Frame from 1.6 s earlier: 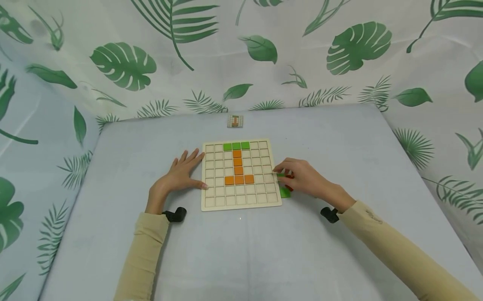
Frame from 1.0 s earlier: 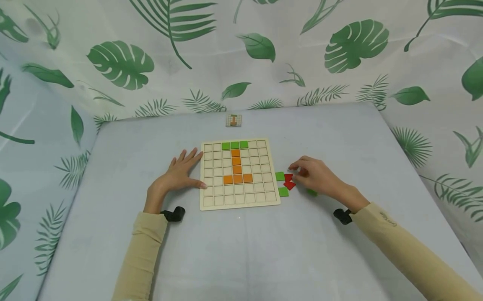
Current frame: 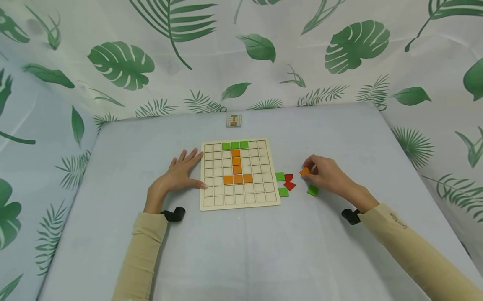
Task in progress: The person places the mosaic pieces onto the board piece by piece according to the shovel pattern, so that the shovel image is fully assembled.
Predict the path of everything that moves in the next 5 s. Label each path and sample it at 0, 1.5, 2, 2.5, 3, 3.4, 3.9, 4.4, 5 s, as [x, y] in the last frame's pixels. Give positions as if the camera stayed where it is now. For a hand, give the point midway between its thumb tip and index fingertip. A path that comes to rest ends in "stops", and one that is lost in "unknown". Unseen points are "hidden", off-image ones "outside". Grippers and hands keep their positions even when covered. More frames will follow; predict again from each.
orange square tile: [305, 172] [284, 172] [273, 174] [257, 177] [249, 180] [243, 185] [239, 188] stops
right hand: [312, 172] [293, 172] [283, 174] [269, 177] [259, 180] [254, 185] [248, 188] stops

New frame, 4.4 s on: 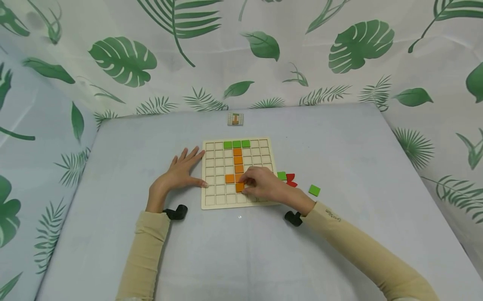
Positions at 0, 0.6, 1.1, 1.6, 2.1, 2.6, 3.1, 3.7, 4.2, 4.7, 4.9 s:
green square tile: [281, 176] [281, 176] [281, 176] [281, 176] [281, 176] [281, 176] [281, 176] [281, 177] [281, 175] [274, 177] [271, 178]
right hand: [249, 188] [250, 189] [254, 185] [264, 178] [273, 171] [283, 172] [288, 175] [288, 177] [287, 171] [284, 176] [282, 177]

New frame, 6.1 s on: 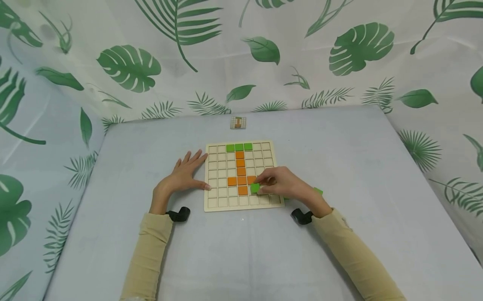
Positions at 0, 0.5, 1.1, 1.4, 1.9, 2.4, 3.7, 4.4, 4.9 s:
green square tile: [287, 195] [287, 195] [287, 195] [287, 195] [287, 195] [287, 195] [288, 193] [279, 192] [266, 189]
right hand: [265, 188] [262, 190] [262, 190] [263, 189] [280, 185] [297, 189] [296, 193] [288, 189] [277, 187]

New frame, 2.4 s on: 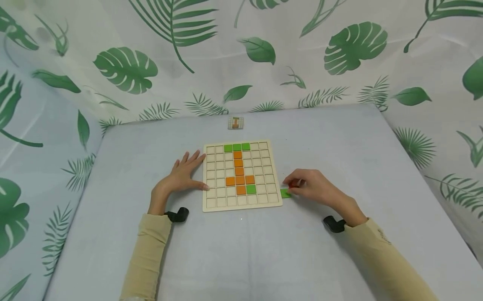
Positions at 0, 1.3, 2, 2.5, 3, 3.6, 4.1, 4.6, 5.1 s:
green square tile: [285, 193] [286, 192] [276, 191] [264, 189] [252, 187] [238, 190] [232, 190] stops
right hand: [294, 188] [293, 191] [285, 188] [274, 186] [262, 186] [247, 189] [239, 190] stops

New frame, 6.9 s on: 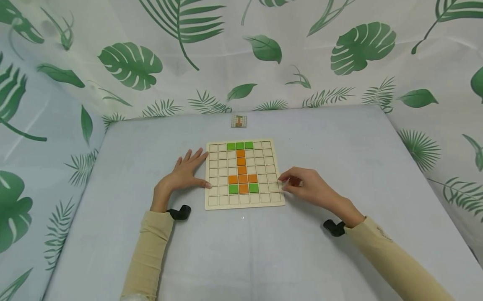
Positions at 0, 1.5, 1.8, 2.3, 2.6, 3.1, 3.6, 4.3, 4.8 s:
green square tile: hidden [317, 191] [316, 190] [313, 190] [309, 188] [299, 187] [286, 189] [271, 191] [260, 194]
right hand: [290, 185] [324, 192] [324, 188] [323, 187] [320, 187] [310, 187] [298, 190] [282, 192] [271, 193]

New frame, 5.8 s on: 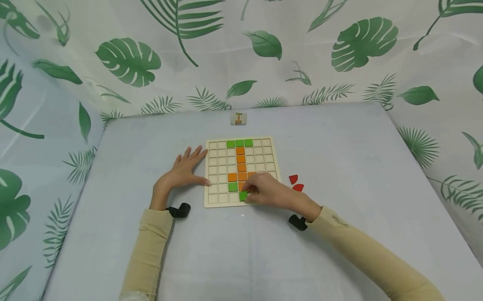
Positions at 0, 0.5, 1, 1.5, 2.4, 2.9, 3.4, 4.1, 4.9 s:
red quarter-circle tile: [294, 179] [294, 179] [294, 179] [294, 179] [294, 179] [294, 178] [294, 177] [292, 178] [279, 180]
right hand: [254, 196] [255, 197] [257, 195] [261, 195] [293, 186] [302, 179] [300, 180] [298, 182] [285, 179]

